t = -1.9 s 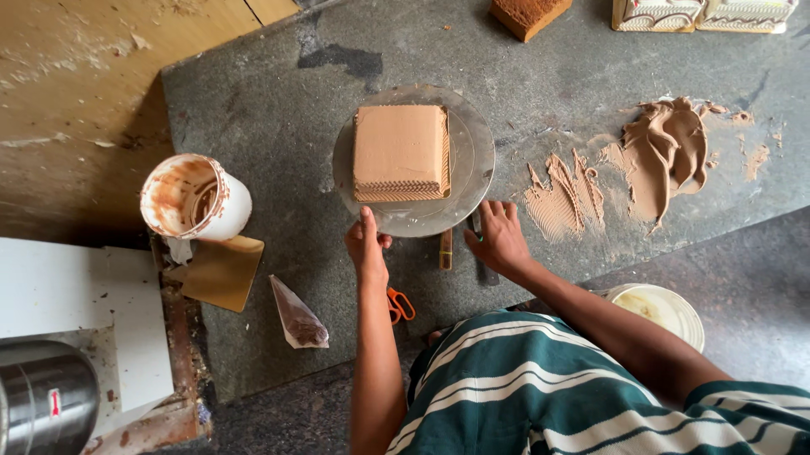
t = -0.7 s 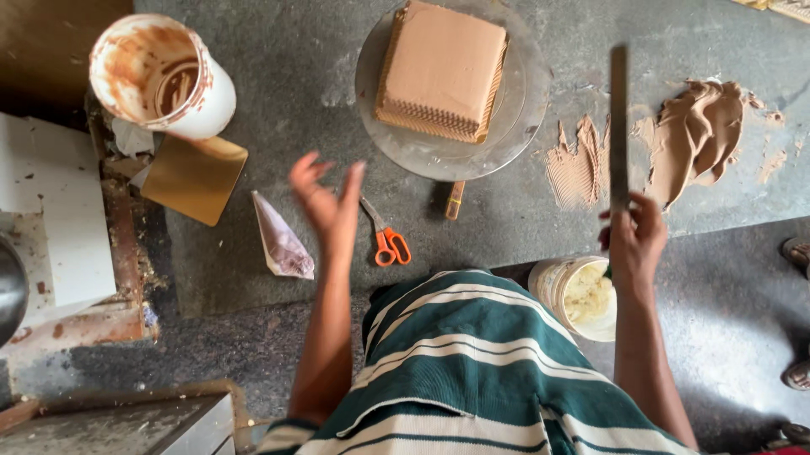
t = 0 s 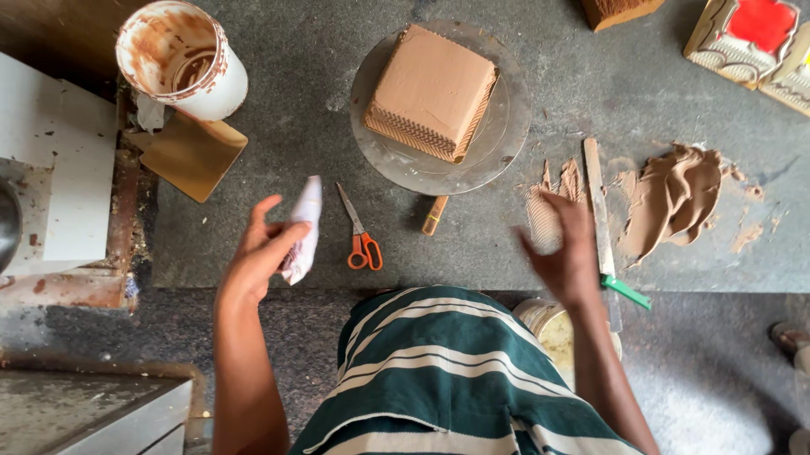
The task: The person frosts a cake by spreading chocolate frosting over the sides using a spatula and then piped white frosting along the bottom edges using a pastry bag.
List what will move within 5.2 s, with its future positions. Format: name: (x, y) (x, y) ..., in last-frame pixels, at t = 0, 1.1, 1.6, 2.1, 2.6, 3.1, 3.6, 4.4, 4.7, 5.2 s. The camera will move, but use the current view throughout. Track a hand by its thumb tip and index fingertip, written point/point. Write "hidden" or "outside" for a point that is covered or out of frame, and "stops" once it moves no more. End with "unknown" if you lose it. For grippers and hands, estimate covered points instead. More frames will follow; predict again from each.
piping bag of white frosting: (302, 234) (451, 242) (387, 242) (541, 206) (569, 219) (582, 190) (482, 189) (391, 206) (389, 201) (412, 195)
round metal cake turntable: (440, 107) (440, 107) (440, 107) (427, 112) (418, 111) (407, 143) (412, 160) (389, 157) stops
square chocolate-frosted cake on gold board: (432, 88) (432, 88) (432, 88) (416, 90) (402, 96) (396, 142) (402, 153) (372, 150) stops
left hand: (305, 229)/(277, 200) (469, 288)/(474, 231) (418, 295)/(429, 281) (318, 101)/(327, 114) (322, 110)/(342, 149) (348, 194)/(379, 220) (365, 217)/(377, 256) (394, 226)/(412, 246) (395, 223)/(411, 248) (414, 220)/(430, 245)
right hand: (519, 238)/(541, 197) (481, 212)/(486, 193) (420, 234)/(406, 172) (664, 172)/(616, 194) (685, 165)/(631, 211) (788, 127)/(689, 191) (661, 114)/(595, 178) (497, 165)/(486, 216) (491, 166)/(487, 212) (490, 167)/(506, 205)

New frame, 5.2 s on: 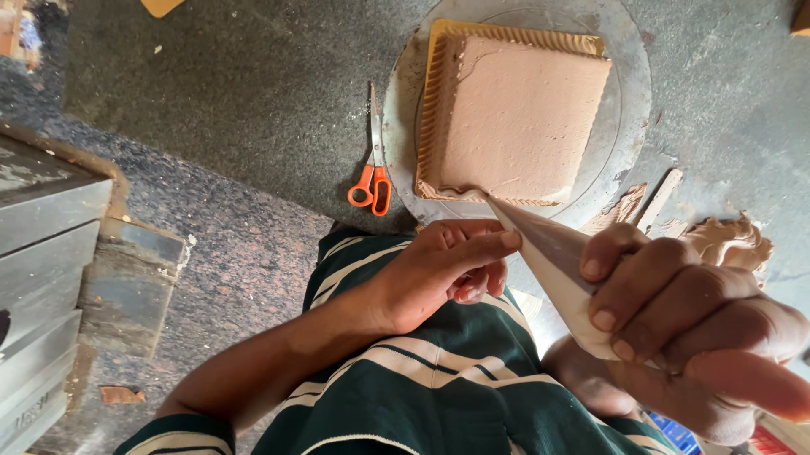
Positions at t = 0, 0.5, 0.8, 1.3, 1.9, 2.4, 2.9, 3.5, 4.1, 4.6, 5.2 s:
piping bag of white frosting: (563, 268) (600, 276) (632, 281) (645, 306) (571, 282) (542, 271) (557, 267) (592, 284) (662, 289) (611, 291) (537, 297)
round metal cake turntable: (515, 114) (515, 114) (515, 114) (499, 118) (510, 134) (494, 138) (494, 138) (494, 138) (494, 138) (500, 132) (498, 143)
square chocolate-frosted cake on gold board: (519, 116) (519, 116) (519, 116) (496, 115) (536, 132) (519, 142) (519, 142) (519, 142) (519, 142) (535, 133) (534, 158)
left hand: (508, 236)/(505, 268) (541, 242)/(546, 266) (565, 252)/(570, 273) (427, 219)/(428, 231) (402, 122)/(395, 140) (496, 259)/(521, 261) (510, 260)/(531, 263) (539, 271)/(553, 273) (447, 256)/(410, 284) (391, 123)/(365, 160) (467, 316)/(472, 224)
right hand: (749, 374)/(678, 361) (783, 364)/(701, 367) (782, 371)/(720, 369) outside/(717, 368) outside/(684, 346) (784, 365)/(649, 348) (795, 353)/(664, 342) outside/(689, 353) outside/(741, 351) outside/(696, 357) (705, 392)/(622, 373)

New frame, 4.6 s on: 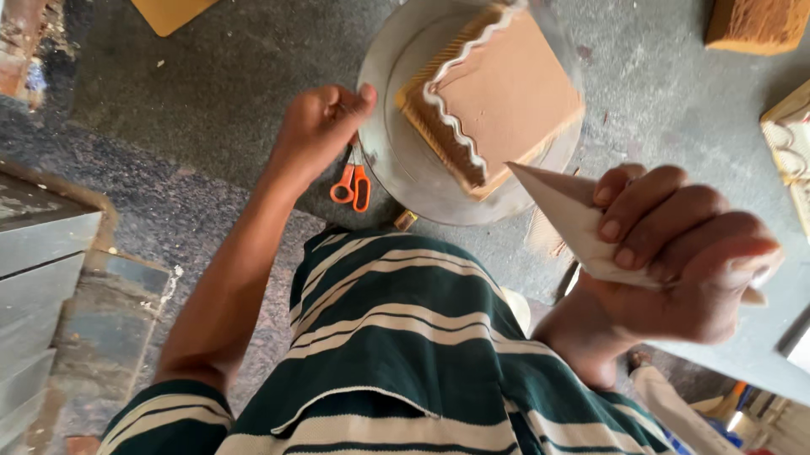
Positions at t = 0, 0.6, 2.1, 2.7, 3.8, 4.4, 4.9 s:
piping bag of white frosting: (580, 221) (512, 229) (583, 230) (626, 235) (519, 216) (515, 215) (546, 218)
round metal cake turntable: (470, 107) (468, 111) (468, 111) (466, 115) (495, 93) stops
square chocolate-frosted cake on gold board: (500, 97) (499, 110) (499, 110) (483, 120) (507, 104) stops
left hand: (371, 107)/(347, 148) (450, 265)/(449, 182) (511, 340)/(547, 221) (407, 188)/(392, 220) (453, 313)/(417, 256) (455, 326)/(409, 262) (472, 320)/(428, 262)
right hand: (761, 260)/(662, 271) (665, 269)/(597, 290) (750, 284)/(656, 292) (804, 284)/(709, 282) (663, 244)/(595, 270) (647, 241)/(585, 266) (683, 238)/(615, 270)

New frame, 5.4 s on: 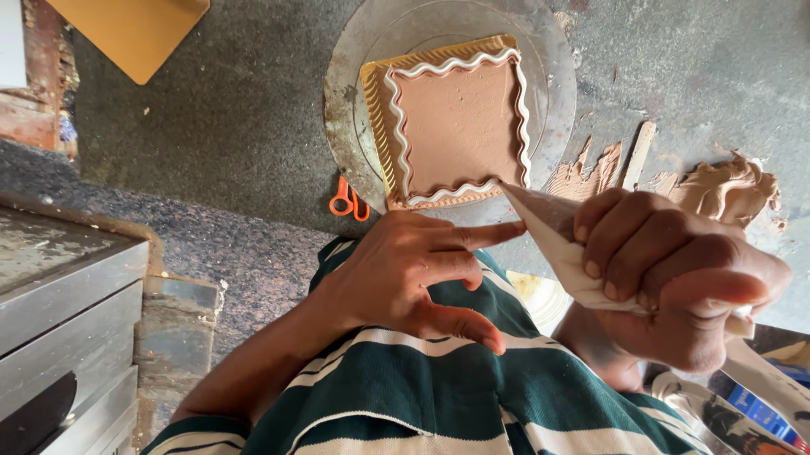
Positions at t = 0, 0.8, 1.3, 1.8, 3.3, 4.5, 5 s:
piping bag of white frosting: (564, 244) (608, 267) (509, 248) (501, 247) (498, 237) (565, 277) (469, 257)
round metal cake turntable: (449, 106) (449, 106) (449, 106) (449, 106) (449, 106) (434, 47) (465, 51)
square chocolate-frosted cake on gold board: (453, 125) (453, 125) (453, 125) (453, 125) (453, 125) (426, 59) (457, 54)
left hand: (496, 357)/(441, 289) (521, 254)/(517, 264) (458, 216)/(463, 221) (455, 217)/(464, 219) (463, 212)/(479, 217) (381, 149)/(394, 178) (393, 153)/(391, 164)
right hand: (746, 288)/(653, 304) (805, 344)/(692, 322) (614, 347)/(588, 310) (565, 289)/(566, 297) (541, 288)/(564, 310) (617, 323)/(610, 315) (491, 279)/(526, 295)

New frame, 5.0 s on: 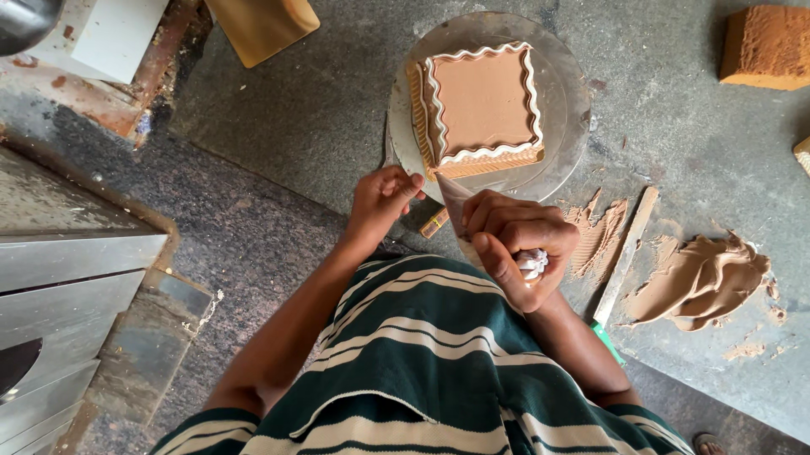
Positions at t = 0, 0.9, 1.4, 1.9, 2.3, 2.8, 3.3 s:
piping bag of white frosting: (466, 221) (482, 217) (516, 221) (517, 233) (476, 206) (491, 206) (536, 211)
square chocolate-frosted cake on gold board: (481, 106) (469, 107) (461, 101) (473, 89) (483, 83) stops
left hand: (420, 176)/(416, 189) (404, 175)/(401, 187) (382, 154)/(380, 164) (392, 141)/(390, 172) (410, 160)/(409, 185) (398, 147)/(393, 176) (379, 122)/(380, 153)
right hand: (481, 236)/(507, 265) (500, 229)/(521, 262) (535, 226)/(547, 261) (540, 258)/(550, 283) (488, 211)/(506, 245) (512, 207)/(522, 244) (547, 216)/(555, 255)

